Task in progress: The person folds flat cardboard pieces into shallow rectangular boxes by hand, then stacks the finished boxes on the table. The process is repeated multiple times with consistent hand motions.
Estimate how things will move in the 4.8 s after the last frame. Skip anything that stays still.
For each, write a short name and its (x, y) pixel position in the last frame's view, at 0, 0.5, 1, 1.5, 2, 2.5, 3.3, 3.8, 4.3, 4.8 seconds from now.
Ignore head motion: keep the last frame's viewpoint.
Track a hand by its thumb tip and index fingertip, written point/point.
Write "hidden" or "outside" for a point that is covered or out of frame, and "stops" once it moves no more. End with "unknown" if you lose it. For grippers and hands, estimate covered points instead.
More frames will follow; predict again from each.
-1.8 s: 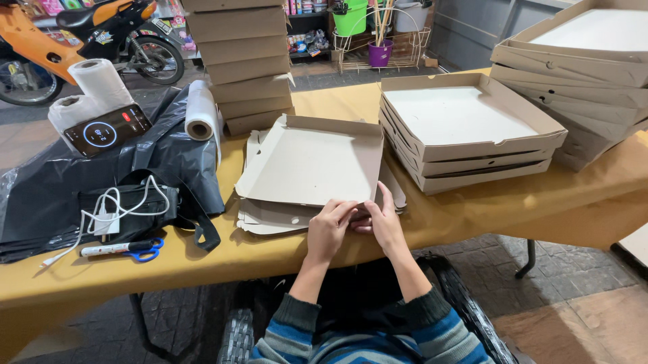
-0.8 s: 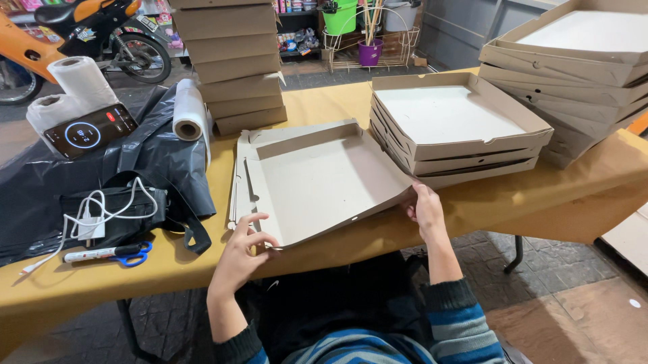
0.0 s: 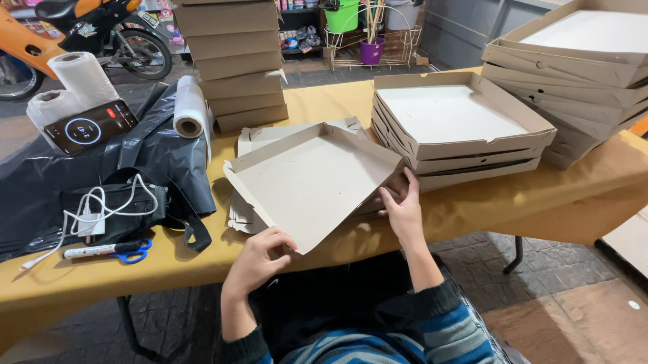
shallow brown cardboard box: (314, 185) (307, 175) (301, 174) (299, 174) (294, 170) (295, 169) (306, 174) (320, 172) (313, 180) (299, 177)
left hand: (290, 259)/(297, 250) (315, 245)/(314, 239) (333, 253)/(343, 241) (333, 241)/(349, 233) (321, 226)/(331, 220) (316, 228)/(331, 212) (292, 223)/(292, 210) (263, 247)/(266, 238) (302, 255)/(301, 254) (309, 242)/(316, 246)
right hand: (381, 189)/(406, 169) (339, 221)/(363, 186) (340, 227)/(367, 192) (342, 221)/(365, 191) (335, 224)/(354, 191) (330, 227)/(354, 193) (369, 208)/(378, 189) (402, 183)/(395, 176) (366, 200)/(394, 177) (315, 240)/(342, 202)

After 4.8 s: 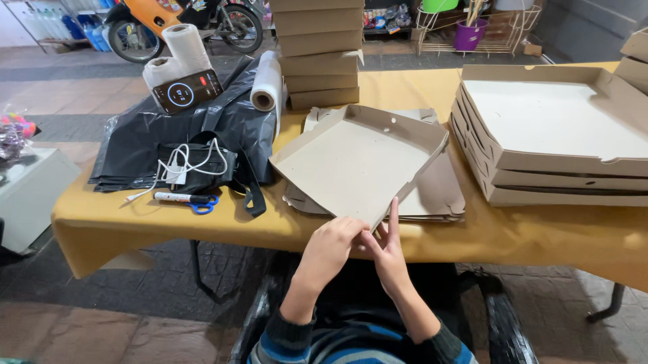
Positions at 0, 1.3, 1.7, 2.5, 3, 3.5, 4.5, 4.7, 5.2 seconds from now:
shallow brown cardboard box: (359, 165) (360, 164) (361, 160) (354, 161) (334, 139) (363, 125) (627, 95) (633, 99) (598, 110)
left hand: (357, 233)/(364, 238) (365, 220)/(375, 219) (360, 224)/(380, 218) (278, 192)/(267, 183) (245, 198)/(242, 190) (263, 189)/(257, 181) (519, 129)/(507, 115) (530, 135)/(522, 119) (517, 146)/(508, 131)
right hand: (364, 232)/(401, 198) (377, 223)/(410, 192) (374, 220)/(410, 192) (429, 216)/(435, 187) (431, 206)/(429, 172) (474, 197)/(475, 161) outside outside outside

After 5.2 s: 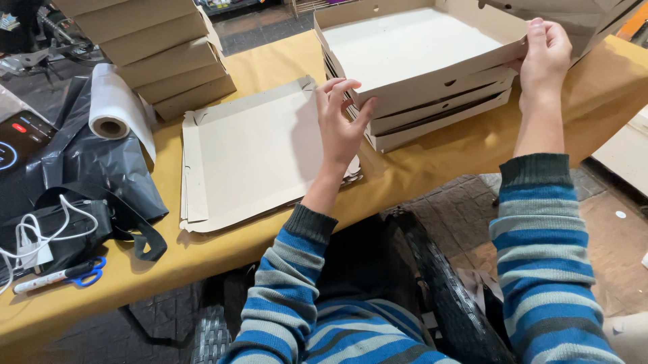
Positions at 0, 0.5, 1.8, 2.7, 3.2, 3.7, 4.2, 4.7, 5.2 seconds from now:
shallow brown cardboard box: (420, 45) (423, 46) (350, 65) stops
shallow brown cardboard box: (263, 154) (263, 154) (263, 154) (237, 166) (233, 162) (236, 159) (237, 168) stops
left hand: (373, 99)/(361, 86) (376, 94)/(364, 64) (199, 219)/(204, 204) (241, 238)/(220, 219) (229, 216)/(229, 214) (269, 195)/(264, 198) (274, 209)/(268, 216) (274, 211)/(267, 217) (278, 212)/(270, 217)
right hand: (539, 20)/(526, 30) (519, 41)/(540, 16) (331, 161)/(328, 143) (319, 168)/(317, 152) (337, 171)/(322, 162) (322, 171)/(319, 163) (323, 179)/(327, 170) (324, 190)/(321, 184) (317, 184)/(319, 177)

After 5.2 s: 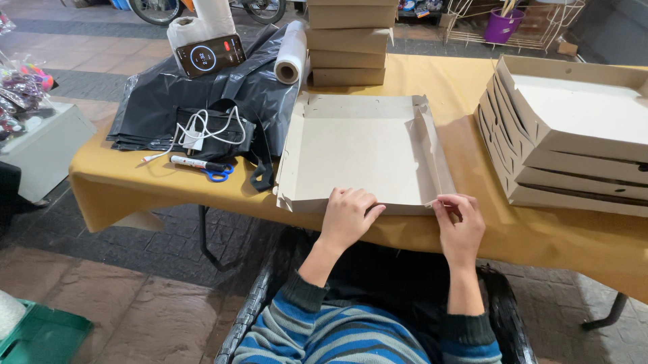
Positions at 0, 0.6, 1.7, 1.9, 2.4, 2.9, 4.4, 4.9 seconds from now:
shallow brown cardboard box: (362, 155) (363, 156) (364, 157) (374, 157) (381, 163) (385, 162) (388, 145) (388, 145)
left hand: (385, 208)/(374, 208) (385, 210)/(374, 209) (312, 213)/(315, 212) (339, 222)/(342, 218) (344, 248)/(344, 236) (357, 236)/(357, 235) (421, 212)/(422, 198) (423, 211)/(424, 206)
right hand: (433, 201)/(439, 197) (436, 205)/(442, 197) (454, 201)/(458, 197) (464, 199)/(477, 193) (462, 203)/(481, 196) (456, 204)/(470, 196) (440, 209)/(461, 182) (441, 210)/(475, 179)

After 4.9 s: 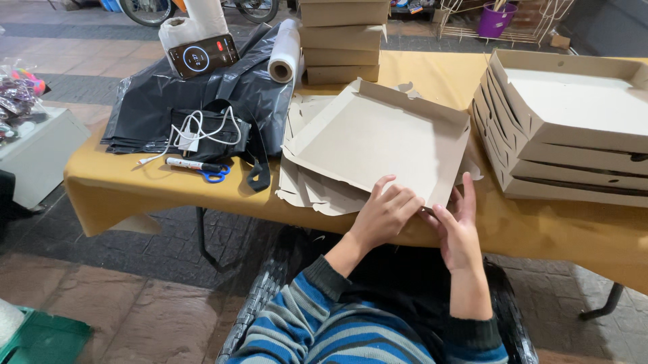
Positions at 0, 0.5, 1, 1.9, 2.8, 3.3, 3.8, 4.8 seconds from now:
shallow brown cardboard box: (383, 143) (386, 148) (388, 147) (388, 145) (388, 146) (388, 147) (395, 159) (397, 161)
left hand: (419, 207)/(420, 202) (434, 215)/(429, 209) (424, 213)/(427, 210) (417, 214)/(420, 205) (410, 215)/(411, 207) (406, 214)/(409, 206) (330, 202)/(331, 195) (333, 220)/(337, 217)
right hand: (437, 206)/(470, 174) (443, 215)/(462, 174) (429, 215)/(453, 175) (424, 209)/(445, 179) (417, 213)/(446, 178) (425, 208)/(451, 176) (489, 206)/(489, 197) (493, 199)/(509, 194)

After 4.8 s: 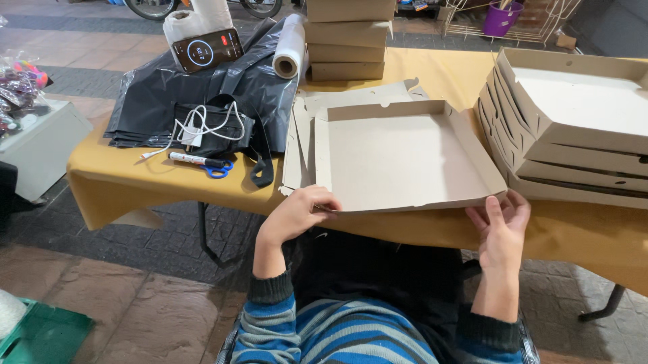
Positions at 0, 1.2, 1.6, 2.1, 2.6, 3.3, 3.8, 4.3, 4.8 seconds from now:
shallow brown cardboard box: (400, 159) (392, 156) (391, 149) (396, 146) (396, 146) (404, 152) (405, 166) (392, 158) (385, 153)
left hand: (334, 217)/(339, 214) (377, 227)/(376, 227) (386, 220)/(394, 223) (387, 221)/(411, 213) (390, 224)/(408, 211) (326, 200)/(335, 198) (333, 224)/(339, 228) (345, 224)/(351, 224) (357, 217)/(362, 215)
right hand: (496, 199)/(512, 194) (433, 207)/(459, 181) (403, 219)/(438, 180) (403, 218)/(437, 188) (408, 214)/(446, 187) (489, 203)/(490, 191) (502, 202)/(512, 195) (450, 204)/(483, 185) (427, 207)/(449, 192)

